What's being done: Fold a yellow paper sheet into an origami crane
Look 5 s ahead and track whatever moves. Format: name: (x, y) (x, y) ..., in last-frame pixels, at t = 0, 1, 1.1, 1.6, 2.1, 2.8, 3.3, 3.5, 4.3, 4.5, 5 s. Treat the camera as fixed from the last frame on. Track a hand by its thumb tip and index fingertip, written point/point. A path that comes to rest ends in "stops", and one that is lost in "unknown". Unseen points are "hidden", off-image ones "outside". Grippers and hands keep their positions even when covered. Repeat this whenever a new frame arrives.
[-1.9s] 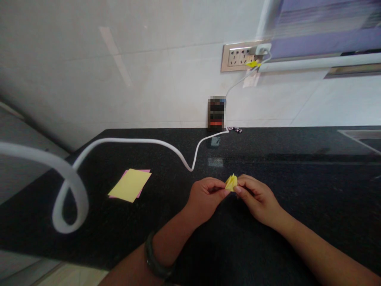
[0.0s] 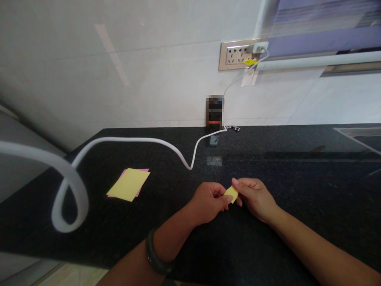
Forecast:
yellow origami crane: (231, 194) (226, 182) (227, 182) (229, 180) (226, 180) (227, 180) (229, 186) (228, 187) (226, 184) (226, 184) (226, 187)
left hand: (233, 198)/(229, 204) (228, 190)/(227, 193) (228, 191)/(227, 194) (229, 187)/(229, 189) (230, 189)/(224, 181) (231, 191)/(227, 186) (227, 189)/(228, 187) (228, 187)/(228, 186) (228, 189)/(224, 175) (229, 188)/(229, 187) (227, 189)/(226, 197)
right hand: (232, 182)/(233, 197) (229, 189)/(232, 187) (228, 189)/(231, 187) (230, 186)/(232, 186) (231, 187)/(230, 185) (233, 190)/(227, 187) (236, 192)/(230, 191) (238, 192)/(228, 193) (230, 188)/(229, 190) (230, 189)/(231, 192) (228, 193)/(228, 193)

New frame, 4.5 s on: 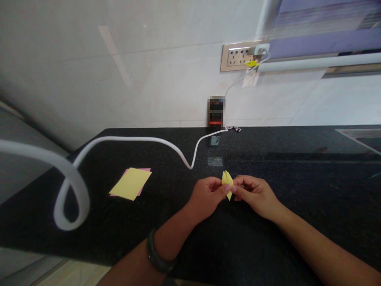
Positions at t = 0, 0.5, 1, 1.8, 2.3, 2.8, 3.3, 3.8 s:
left hand: (230, 187)/(231, 187) (228, 188)/(227, 197) (228, 186)/(224, 183) (225, 187)/(227, 187) (231, 190)/(231, 189) stops

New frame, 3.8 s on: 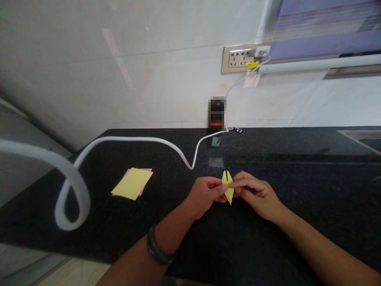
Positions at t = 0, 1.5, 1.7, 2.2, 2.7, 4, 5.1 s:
yellow origami crane: (228, 187) (227, 188) (226, 191) (229, 196) (229, 198) (229, 192) (227, 192)
left hand: (231, 187)/(234, 188) (229, 185)/(231, 182) (228, 183)/(231, 188) (231, 187)/(232, 195) (234, 191)/(235, 201) (233, 188)/(234, 189) (229, 184)/(229, 189)
right hand: (238, 189)/(230, 187) (230, 190)/(233, 196) (232, 190)/(231, 192) (234, 188)/(232, 192) (234, 191)/(230, 189) (238, 194)/(232, 193) (236, 186)/(230, 186)

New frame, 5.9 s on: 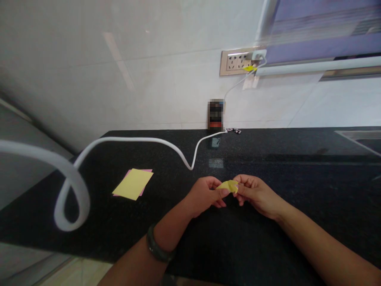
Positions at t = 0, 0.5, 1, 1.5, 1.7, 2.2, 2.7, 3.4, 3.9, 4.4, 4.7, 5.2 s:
yellow origami crane: (230, 187) (230, 197) (234, 192) (232, 188) (232, 187) (233, 186) (231, 188) (229, 189) (228, 191) (226, 192) (231, 183) (233, 183)
left hand: (230, 191)/(227, 190) (231, 197)/(229, 207) (229, 192)/(233, 205) (228, 189)/(233, 201) (228, 189)/(234, 200) (228, 189)/(234, 199) (225, 184)/(228, 197) (224, 185)/(229, 200) (223, 187)/(219, 201) (220, 189)/(217, 199) (226, 187)/(228, 196) (225, 191)/(234, 199)
right hand: (234, 187)/(234, 189) (231, 196)/(233, 205) (236, 193)/(236, 202) (235, 190)/(235, 198) (236, 190)/(234, 197) (237, 189)/(236, 198) (235, 189)/(233, 198) (233, 189)/(231, 198) (232, 191)/(232, 201) (232, 192)/(231, 202) (234, 187)/(234, 196) (237, 188)/(234, 200)

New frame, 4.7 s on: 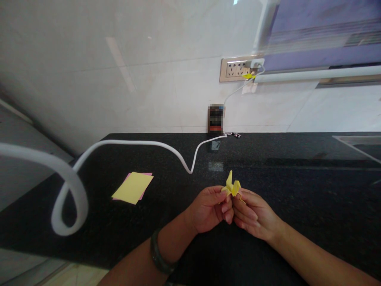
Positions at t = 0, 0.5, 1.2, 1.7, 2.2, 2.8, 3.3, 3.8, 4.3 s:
left hand: (226, 192)/(229, 201) (226, 196)/(234, 204) (220, 187)/(228, 199) (221, 185)/(224, 195) (218, 181)/(221, 189) (216, 179)/(215, 189) (214, 177)/(216, 188) (212, 175)/(215, 188) (211, 174)/(213, 190)
right hand: (234, 192)/(235, 200) (237, 193)/(234, 205) (238, 191)/(246, 206) (236, 187)/(235, 198) (242, 183)/(244, 195) (243, 182)/(248, 193) stops

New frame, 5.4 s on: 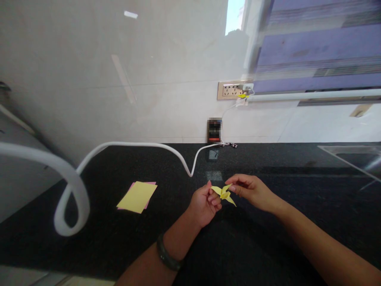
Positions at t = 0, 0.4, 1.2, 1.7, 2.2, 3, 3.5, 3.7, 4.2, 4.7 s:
yellow origami crane: (224, 193) (230, 174) (245, 167) (252, 164) (252, 164) stops
left hand: (210, 181)/(211, 193) (206, 180)/(212, 191) (212, 182)/(214, 192) (211, 182)/(215, 192) (211, 182)/(214, 192) (202, 176)/(202, 185) (145, 198)/(137, 192) (148, 210)/(136, 193) (152, 205)/(141, 201) (138, 205)/(134, 207)
right hand: (231, 189)/(226, 185) (238, 172)/(239, 176) unknown

